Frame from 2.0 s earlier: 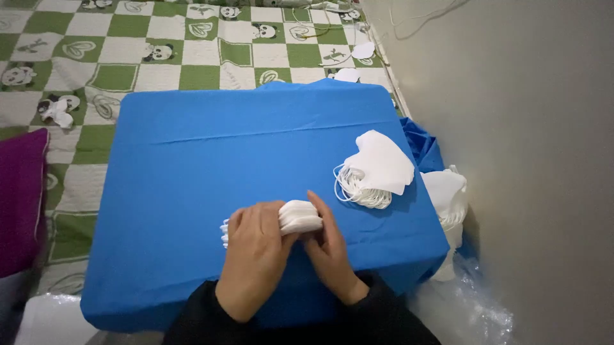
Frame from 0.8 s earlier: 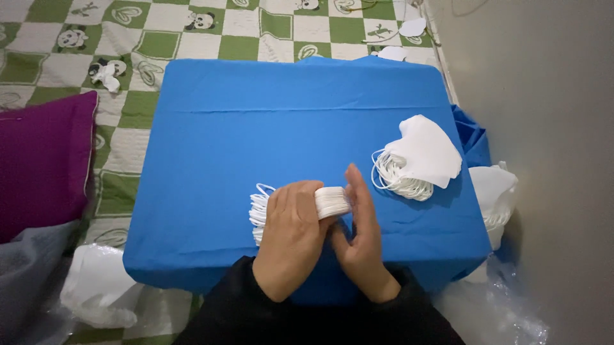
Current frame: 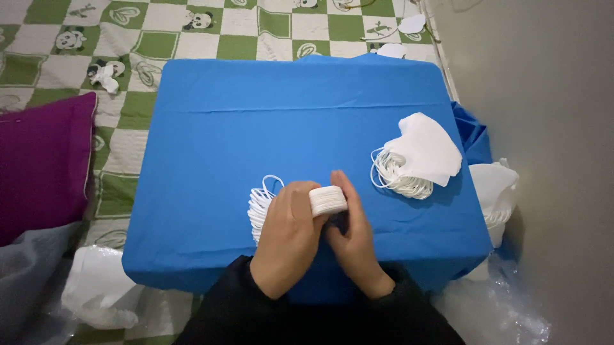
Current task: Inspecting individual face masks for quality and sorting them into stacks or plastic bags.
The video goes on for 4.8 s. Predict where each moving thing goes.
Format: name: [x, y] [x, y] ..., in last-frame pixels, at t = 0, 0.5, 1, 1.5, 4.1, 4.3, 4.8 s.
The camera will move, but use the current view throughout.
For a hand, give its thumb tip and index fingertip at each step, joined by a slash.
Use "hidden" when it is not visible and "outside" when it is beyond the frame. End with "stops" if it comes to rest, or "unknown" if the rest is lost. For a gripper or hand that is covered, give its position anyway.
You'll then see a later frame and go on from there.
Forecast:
stack of white face masks: [315, 202] [316, 203] [329, 194] [331, 189] stops
clear plastic bag: hidden hidden hidden hidden [532, 173] [392, 142] [311, 138]
left hand: [327, 205]/[320, 192] [327, 207]/[321, 193] [287, 224]/[281, 186] [274, 208]/[264, 180] [271, 200]/[267, 176] [319, 205]/[300, 158] [234, 168]/[232, 138]
right hand: [329, 220]/[339, 176] [327, 218]/[334, 174] [353, 198]/[367, 156] [451, 212]/[463, 182] [609, 213]/outside [465, 118]/[471, 92] [374, 108]/[377, 73]

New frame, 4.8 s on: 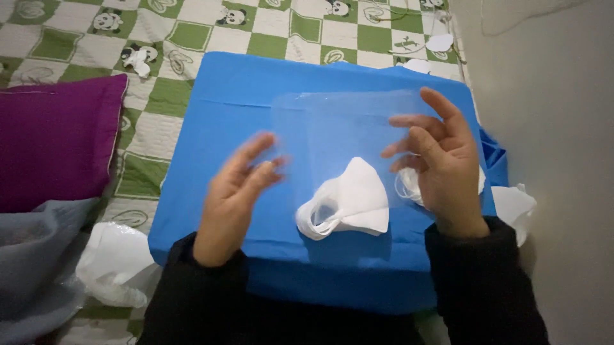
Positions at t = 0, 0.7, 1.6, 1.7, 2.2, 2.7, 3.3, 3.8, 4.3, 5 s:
stack of white face masks: [353, 199] [353, 199] [353, 199] [352, 200] [331, 198] [326, 195] [328, 189] [321, 184] [314, 177] [320, 172]
clear plastic bag: [345, 149] [371, 152] [304, 131] [306, 133] [320, 141] [321, 135] [317, 136] [321, 138] stops
left hand: [271, 169]/[271, 140] [327, 194]/[329, 146] [299, 149]/[303, 140] [300, 150]/[305, 143] [315, 158]/[320, 152] [318, 161]/[325, 152] [314, 172]/[273, 135] [317, 172]/[310, 161] [305, 164]/[305, 162] [298, 175]/[304, 161]
right hand: [413, 127]/[420, 93] [406, 133]/[435, 95] [353, 207]/[378, 181] [355, 209]/[376, 187] [348, 200]/[350, 162] [342, 194]/[338, 170] [343, 185]/[353, 161] [331, 228]/[332, 165] [345, 186]/[323, 166] [339, 189]/[314, 164]

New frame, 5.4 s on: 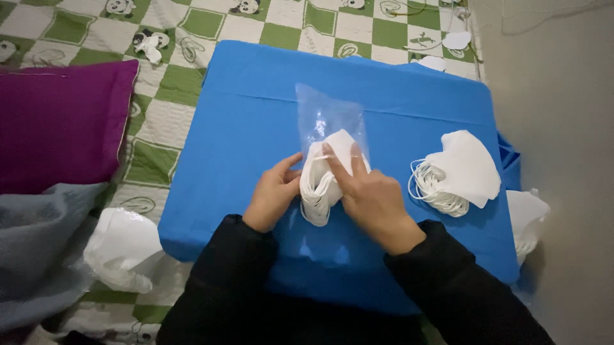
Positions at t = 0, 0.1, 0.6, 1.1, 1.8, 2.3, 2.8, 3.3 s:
stack of white face masks: [331, 165] [328, 166] [307, 158] [299, 164] [305, 158] [309, 162] [319, 163] [319, 165]
clear plastic bag: [331, 139] [326, 142] [301, 166] [293, 178] [298, 172] [305, 173] [313, 174] [315, 175]
left hand: [313, 174]/[309, 153] [318, 180]/[315, 161] [324, 225]/[322, 190] [267, 221]/[262, 196] [301, 216]/[291, 167] [300, 191]/[300, 163] [311, 209]/[313, 185] [307, 208]/[299, 199]
right hand: [345, 181]/[323, 150] [345, 181]/[321, 150] [316, 187]/[293, 145] [328, 189]/[312, 168] [328, 201]/[322, 184] [315, 241]/[306, 219] [345, 237]/[331, 218] [355, 210]/[347, 207]

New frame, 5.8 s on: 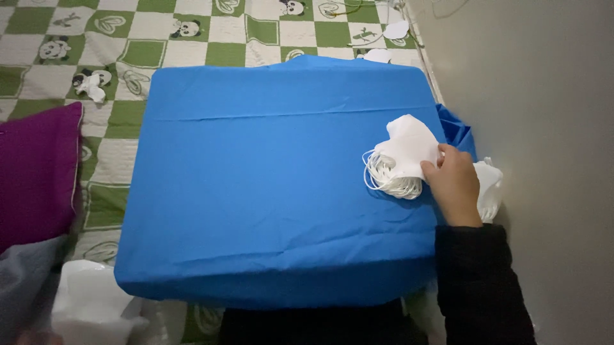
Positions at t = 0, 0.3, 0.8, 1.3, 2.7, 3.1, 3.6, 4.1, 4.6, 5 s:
white folded face mask: [411, 146] [413, 148] [321, 158] [311, 162] [312, 158] [312, 158] hidden hidden hidden hidden
white folded face mask: hidden hidden [417, 148] [417, 148] [413, 147] [352, 174] [317, 161] stops
white folded face mask: hidden hidden hidden hidden hidden [414, 149] [414, 149] [414, 149] [412, 146] [389, 153]
left hand: [43, 298]/[25, 281] [193, 217]/[190, 195] [291, 168]/[288, 144] [278, 169]/[277, 155] [276, 160]/[275, 147] [319, 197]/[311, 148] [276, 160]/[276, 146] [272, 166]/[274, 158] [274, 161]/[273, 150] [299, 171]/[293, 150]
right hand: [423, 160]/[441, 148] [430, 157]/[437, 151] [349, 163]/[348, 143] [341, 170]/[337, 159] [429, 158]/[436, 158] [371, 180]/[381, 174] [340, 167]/[335, 155] [346, 163]/[344, 152] [422, 156]/[437, 150] [404, 166]/[410, 149]

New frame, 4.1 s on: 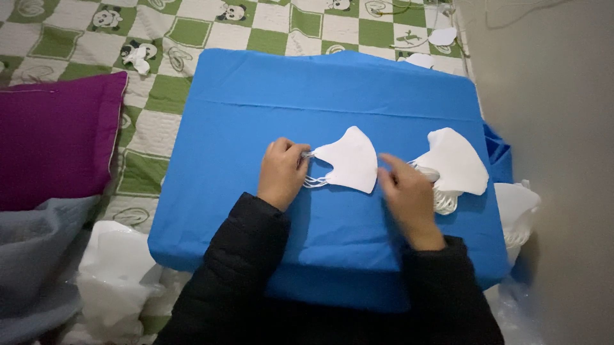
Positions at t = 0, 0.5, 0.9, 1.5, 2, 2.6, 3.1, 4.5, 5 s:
white folded face mask: [457, 161] [451, 157] [430, 161] [361, 154] [348, 159] [352, 160] [352, 160] hidden hidden
white folded face mask: hidden hidden hidden [455, 160] [455, 160] [455, 160] [450, 157] [351, 158] [351, 160]
left hand: [304, 158]/[307, 150] [308, 153]/[307, 142] [333, 167]/[330, 145] [317, 150]/[314, 132] [308, 159]/[308, 150] [310, 153]/[306, 141] [309, 153]/[307, 142] [306, 162]/[309, 150] [311, 154]/[305, 138]
right hand: [380, 165]/[379, 154] [459, 169]/[475, 165] [442, 176]/[450, 159] [382, 161]/[378, 141] [360, 168]/[367, 151] [463, 168]/[489, 158] [459, 172]/[470, 170] [365, 170]/[367, 155] [460, 164]/[484, 154]

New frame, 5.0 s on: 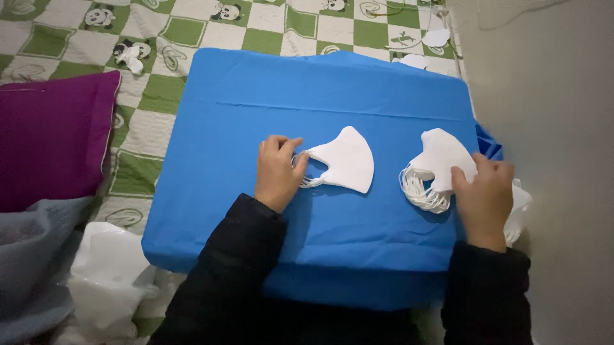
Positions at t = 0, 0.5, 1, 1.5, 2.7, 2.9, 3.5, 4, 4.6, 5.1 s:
white folded face mask: [445, 157] [443, 157] [437, 166] [353, 163] [348, 160] [348, 160] [348, 160] [348, 160] hidden hidden
white folded face mask: hidden hidden hidden [446, 158] [446, 158] [446, 158] [449, 158] [450, 155] [369, 153] [345, 156]
left hand: [306, 154]/[300, 138] [304, 153]/[302, 138] [310, 156]/[308, 138] [322, 166]/[329, 143] [305, 155]/[303, 143] [305, 153]/[303, 141] [306, 152]/[307, 140] [307, 153]/[307, 140] [331, 166]/[325, 127] [303, 156]/[310, 146]
right hand: [453, 164]/[476, 154] [450, 171]/[464, 170] [459, 174]/[467, 173] [373, 171]/[382, 169] [444, 165]/[453, 154] [455, 169]/[478, 160] [453, 171]/[477, 155] [455, 171]/[475, 152] [399, 161]/[396, 151] [362, 164]/[358, 152]

